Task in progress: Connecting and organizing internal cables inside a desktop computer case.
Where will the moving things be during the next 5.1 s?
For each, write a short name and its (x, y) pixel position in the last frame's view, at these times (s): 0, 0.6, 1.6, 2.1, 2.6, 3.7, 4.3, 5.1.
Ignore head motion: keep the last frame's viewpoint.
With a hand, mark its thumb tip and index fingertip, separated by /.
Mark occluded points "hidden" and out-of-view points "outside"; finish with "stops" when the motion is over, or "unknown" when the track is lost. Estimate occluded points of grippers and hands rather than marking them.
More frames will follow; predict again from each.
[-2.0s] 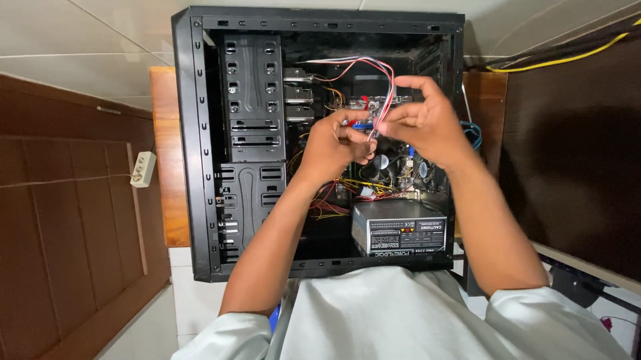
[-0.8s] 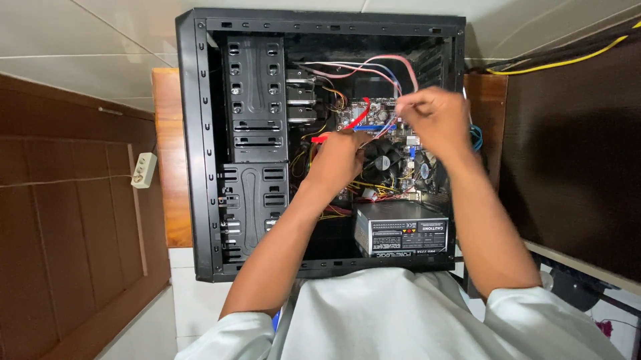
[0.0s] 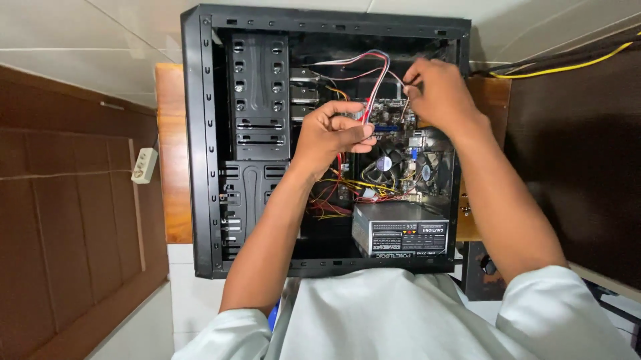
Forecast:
bundle of thin red, white and blue wires: (382, 62) (387, 70) (391, 68) (398, 54) (390, 65) (376, 50) (369, 48) (370, 47)
left hand: (368, 130)/(363, 109) (373, 140)/(372, 104) (382, 141)/(374, 121) (410, 118)/(405, 109) (401, 98)/(405, 92) (362, 79)/(353, 78) (358, 80)/(345, 78) (360, 81)/(346, 77)
right hand: (405, 92)/(403, 91) (373, 132)/(373, 127) (384, 140)/(375, 130) (457, 92)/(447, 88) (454, 110)/(449, 104) (400, 96)/(393, 98) stops

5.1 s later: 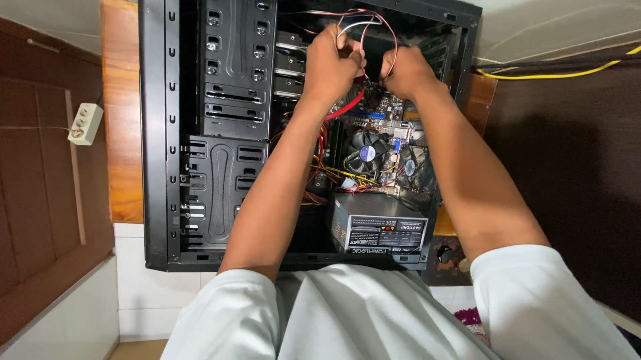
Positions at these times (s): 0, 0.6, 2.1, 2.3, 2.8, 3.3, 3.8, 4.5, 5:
bundle of thin red, white and blue wires: (369, 18) (368, 20) (378, 27) (379, 25) (394, 24) (388, 27) (385, 32) (381, 43) (381, 32)
left hand: (355, 56)/(341, 50) (353, 57)/(342, 50) (358, 74)/(350, 67) (369, 78)/(364, 73) (372, 64)/(385, 66) (385, 83)/(391, 81) (362, 67)/(377, 66) (369, 55)/(377, 42) (339, 68)/(330, 47)
right hand: (389, 83)/(385, 85) (391, 88)/(383, 89) (374, 55)/(373, 54) (378, 49)/(377, 51) (413, 34)/(414, 43) (386, 71)/(393, 53) (403, 62)/(405, 59) (383, 75)/(379, 64) (391, 70)/(386, 69)

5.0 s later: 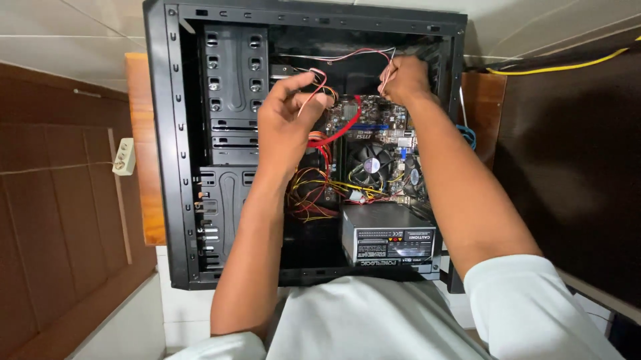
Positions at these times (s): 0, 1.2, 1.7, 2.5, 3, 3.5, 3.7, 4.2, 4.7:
bundle of thin red, white and blue wires: (369, 52) (356, 55) (356, 54) (358, 52) (360, 51) (363, 52) (362, 51) (362, 58) (369, 56)
left hand: (321, 97)/(313, 77) (294, 103)/(288, 85) (297, 104)/(289, 85) (297, 103)/(291, 83) (300, 103)/(291, 84) (292, 112)/(296, 86) (302, 105)/(309, 88) (329, 114)/(331, 101) (348, 142)/(352, 125)
right hand: (389, 82)/(383, 83) (381, 94)/(385, 85) (381, 94)/(385, 87) (375, 96)/(385, 87) (379, 94)/(414, 63) (378, 96)/(383, 85) (387, 83)/(394, 83) (337, 169)/(333, 158) (346, 160)/(344, 153)

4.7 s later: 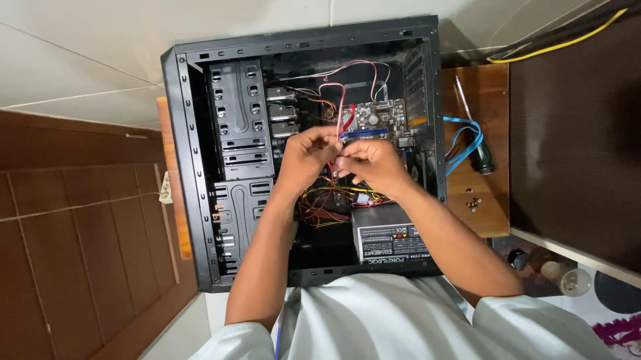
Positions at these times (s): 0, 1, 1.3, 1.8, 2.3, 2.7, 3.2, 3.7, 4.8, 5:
bundle of thin red, white and blue wires: (349, 68) (365, 62) stops
left hand: (340, 147)/(342, 131) (350, 92)/(346, 85) (357, 95)/(352, 86) (368, 86)/(375, 84) (338, 74)/(343, 61) (305, 128)/(306, 110) (303, 127)/(301, 107) (303, 125)/(300, 106) stops
right hand: (341, 163)/(340, 157) (373, 100)/(377, 98) (382, 94)/(375, 85) (385, 96)/(378, 84) (399, 86)/(399, 85) (385, 100)/(383, 94) (385, 97)/(383, 98) (383, 98)/(381, 99) (382, 106)/(380, 101) (382, 105)/(380, 99)

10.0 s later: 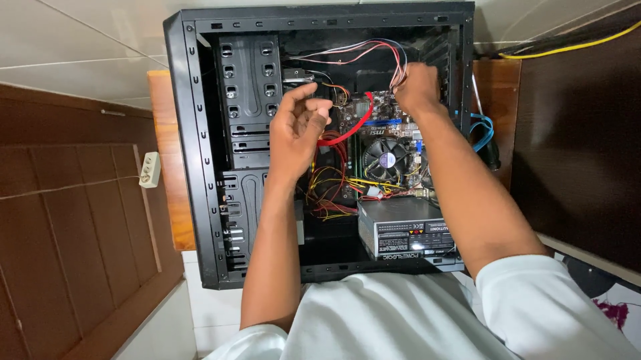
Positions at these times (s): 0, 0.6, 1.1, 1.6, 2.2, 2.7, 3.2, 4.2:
right hand: (400, 92)/(393, 88) (399, 96)/(393, 90) (396, 97)/(392, 92) (400, 92)/(395, 82) (400, 91)/(392, 91) (399, 91)/(392, 90) (397, 93)/(391, 88) (402, 104)/(395, 104)

